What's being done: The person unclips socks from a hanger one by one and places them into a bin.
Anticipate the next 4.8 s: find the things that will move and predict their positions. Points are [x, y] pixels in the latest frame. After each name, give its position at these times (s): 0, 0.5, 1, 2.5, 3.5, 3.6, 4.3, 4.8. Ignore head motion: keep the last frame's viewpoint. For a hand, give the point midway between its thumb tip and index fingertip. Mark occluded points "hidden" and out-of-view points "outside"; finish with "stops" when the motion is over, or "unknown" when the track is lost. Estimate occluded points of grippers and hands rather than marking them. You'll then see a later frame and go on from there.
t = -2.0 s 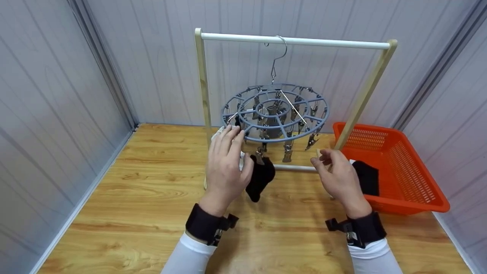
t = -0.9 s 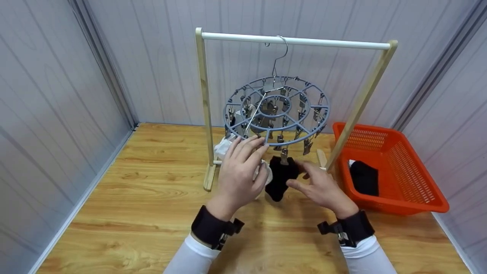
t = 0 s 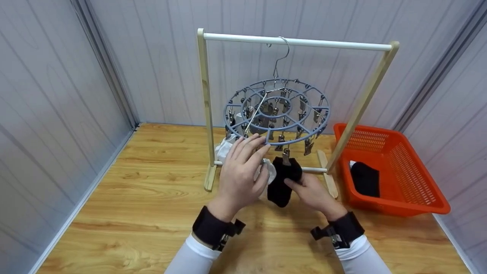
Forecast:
black sock: [283, 182] [284, 185] [284, 186] [276, 189] [277, 191] [276, 190] [273, 189] [278, 189]
left hand: [264, 153] [264, 155] [272, 159] [274, 157] [276, 160] [275, 160] [271, 157] [271, 157]
right hand: [280, 177] [279, 178] [277, 179] [270, 190] [269, 188] [269, 188] [269, 191] [274, 191]

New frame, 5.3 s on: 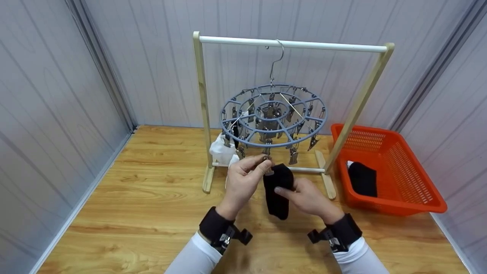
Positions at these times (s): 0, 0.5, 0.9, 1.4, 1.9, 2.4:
left hand: [268, 158] [268, 155] [263, 152] [250, 144] stops

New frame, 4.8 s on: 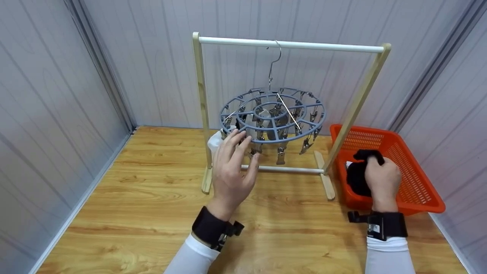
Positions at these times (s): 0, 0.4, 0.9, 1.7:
right hand: [371, 161] [365, 165] [362, 166] [362, 152]

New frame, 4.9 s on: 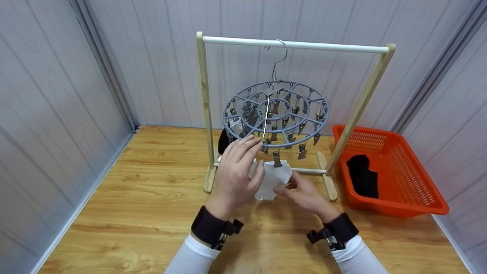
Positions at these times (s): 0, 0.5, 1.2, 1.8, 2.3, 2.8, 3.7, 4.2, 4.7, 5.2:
white sock: [272, 180] [273, 182] [274, 187] [275, 188] [274, 188] [275, 190] [271, 192] [264, 191] stops
left hand: [259, 150] [262, 151] [262, 151] [261, 150] [267, 159] [272, 158] [269, 155] stops
right hand: [273, 180] [271, 180] [275, 182] [275, 183] [275, 183] [272, 183] [269, 187] [267, 187] [268, 188] [270, 190]

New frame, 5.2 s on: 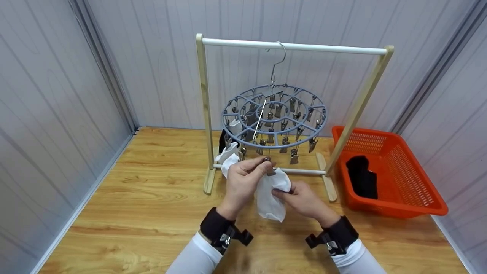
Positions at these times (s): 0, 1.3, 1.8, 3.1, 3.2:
white sock: [272, 194] [290, 187] [293, 185] [307, 181] [312, 180]
left hand: [268, 159] [265, 154] [253, 149] [246, 141] [246, 141]
right hand: [271, 192] [287, 181] [292, 181] [305, 175] [309, 173]

